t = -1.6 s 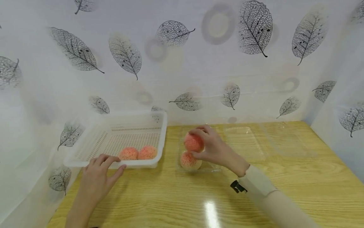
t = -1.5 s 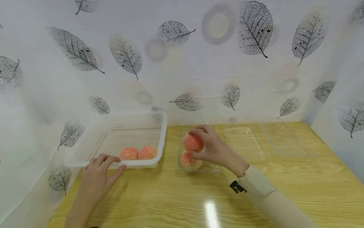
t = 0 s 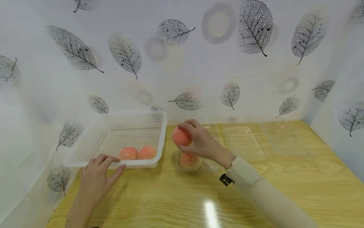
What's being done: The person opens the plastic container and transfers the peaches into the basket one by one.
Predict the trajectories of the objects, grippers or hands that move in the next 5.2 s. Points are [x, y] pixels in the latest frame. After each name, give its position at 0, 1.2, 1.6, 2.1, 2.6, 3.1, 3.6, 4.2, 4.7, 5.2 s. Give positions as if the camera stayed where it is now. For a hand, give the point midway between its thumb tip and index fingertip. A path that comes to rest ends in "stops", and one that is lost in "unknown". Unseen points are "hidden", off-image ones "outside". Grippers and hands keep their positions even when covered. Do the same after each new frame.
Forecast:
pink-red peach: [181, 137] [160, 133] [154, 132] [148, 132] [148, 134] [149, 136] [149, 138] stops
right hand: [178, 139] [156, 135] [150, 134] [144, 134] [144, 136] [145, 136] [145, 136] [146, 135] [145, 137] [152, 139]

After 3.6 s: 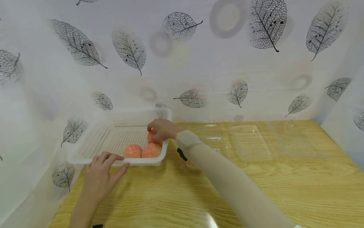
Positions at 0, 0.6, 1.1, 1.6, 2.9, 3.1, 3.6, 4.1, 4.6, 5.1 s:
yellow-pink peach: [190, 165] [190, 165] [190, 165] [190, 165] [190, 165] [198, 163] [201, 160] stops
right hand: [150, 134] [150, 133] [150, 135] [157, 138] [190, 155] [192, 158] [198, 157] stops

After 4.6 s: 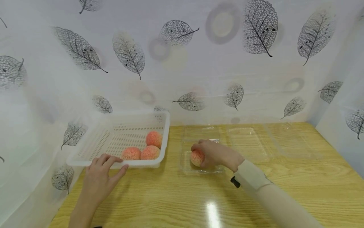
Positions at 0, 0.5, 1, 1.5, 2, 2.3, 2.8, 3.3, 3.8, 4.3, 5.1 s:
yellow-pink peach: [198, 158] [198, 158] [199, 156] [198, 150] [193, 145] [191, 142] [184, 138] [177, 134] [170, 132] [161, 131] [147, 133]
right hand: [196, 159] [197, 159] [198, 158] [196, 152] [191, 147] [188, 144] [183, 141] [175, 137] [168, 134] [159, 133] [144, 135]

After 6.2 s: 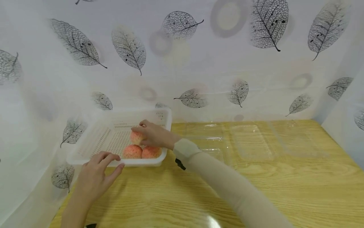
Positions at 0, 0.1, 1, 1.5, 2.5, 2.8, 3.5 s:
right hand: [134, 137] [134, 137] [133, 136] [133, 137] [138, 144] [139, 142] [151, 153]

